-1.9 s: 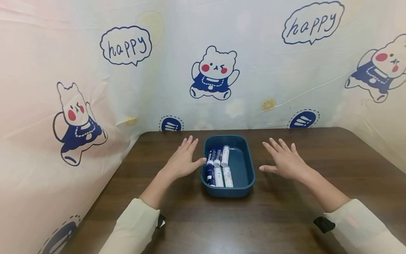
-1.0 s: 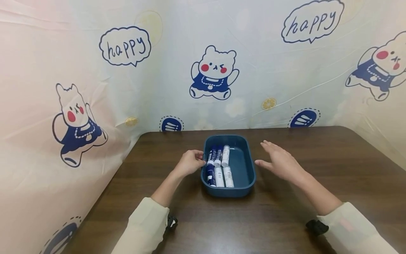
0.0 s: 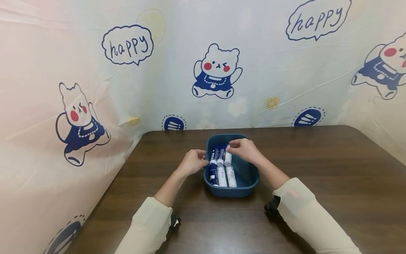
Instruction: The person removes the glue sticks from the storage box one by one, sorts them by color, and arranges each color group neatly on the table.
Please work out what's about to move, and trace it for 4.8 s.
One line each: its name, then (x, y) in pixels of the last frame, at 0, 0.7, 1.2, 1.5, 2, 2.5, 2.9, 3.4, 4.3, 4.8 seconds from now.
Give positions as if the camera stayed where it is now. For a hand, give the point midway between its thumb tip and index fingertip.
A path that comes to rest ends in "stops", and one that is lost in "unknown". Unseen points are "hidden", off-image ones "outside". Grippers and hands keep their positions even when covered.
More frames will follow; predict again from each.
white glue stick: (228, 156) (228, 156) (229, 156) (228, 155) (229, 154) (229, 153) (228, 151) (227, 144) (242, 135) (255, 133)
right hand: (223, 147) (223, 147) (223, 157) (223, 157) (223, 156) (222, 154) (223, 151) (221, 145) (237, 135) (250, 134)

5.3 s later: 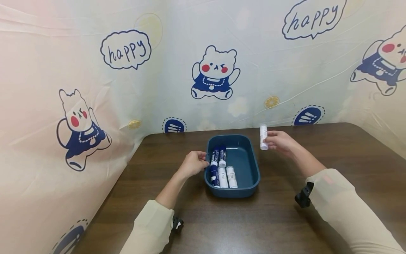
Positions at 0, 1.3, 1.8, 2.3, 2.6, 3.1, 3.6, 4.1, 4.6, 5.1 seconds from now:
white glue stick: (264, 138) (269, 153) stops
right hand: (259, 137) (263, 154) (264, 158) (263, 158) (264, 157) (263, 158) (262, 158) (264, 153) (260, 144) (251, 143)

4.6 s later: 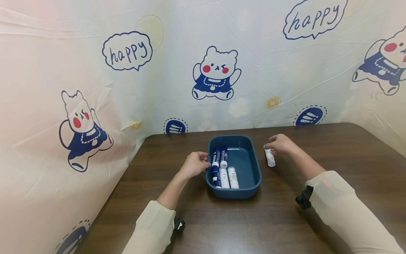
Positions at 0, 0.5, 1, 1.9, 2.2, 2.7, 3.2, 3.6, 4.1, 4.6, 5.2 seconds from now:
right hand: (262, 144) (252, 144) (245, 145) (234, 158) (230, 163) (228, 168) (226, 172) stops

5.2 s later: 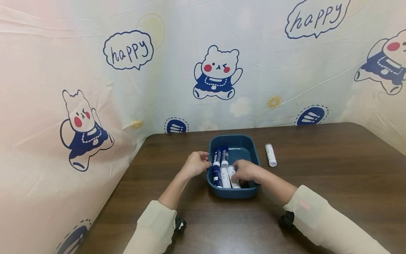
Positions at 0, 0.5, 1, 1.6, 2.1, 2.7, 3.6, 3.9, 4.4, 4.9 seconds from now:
white glue stick: (233, 178) (232, 176) (230, 172) (230, 167) (238, 159) (247, 151) (266, 146) (272, 146) (279, 148) (281, 150)
right hand: (226, 175) (225, 171) (222, 166) (224, 161) (232, 152) (241, 145) (261, 140) (267, 140) (274, 142) (276, 145)

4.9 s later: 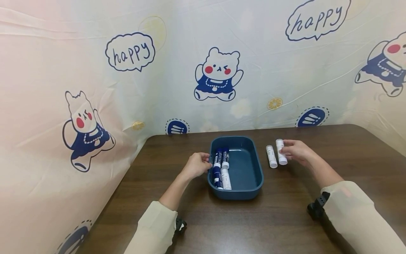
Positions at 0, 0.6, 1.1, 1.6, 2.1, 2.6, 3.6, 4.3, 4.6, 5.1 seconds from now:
right hand: (276, 147) (277, 150) (276, 152) (273, 153) (274, 153) (274, 153) (277, 148) (268, 142) (261, 141) (250, 142)

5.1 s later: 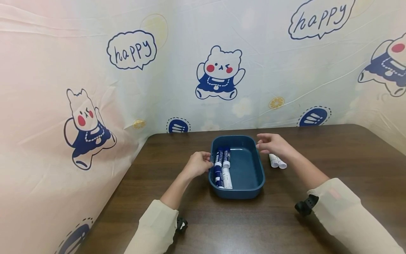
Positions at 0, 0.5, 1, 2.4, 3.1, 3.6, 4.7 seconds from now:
right hand: (252, 141) (246, 145) (238, 150) (223, 173) stops

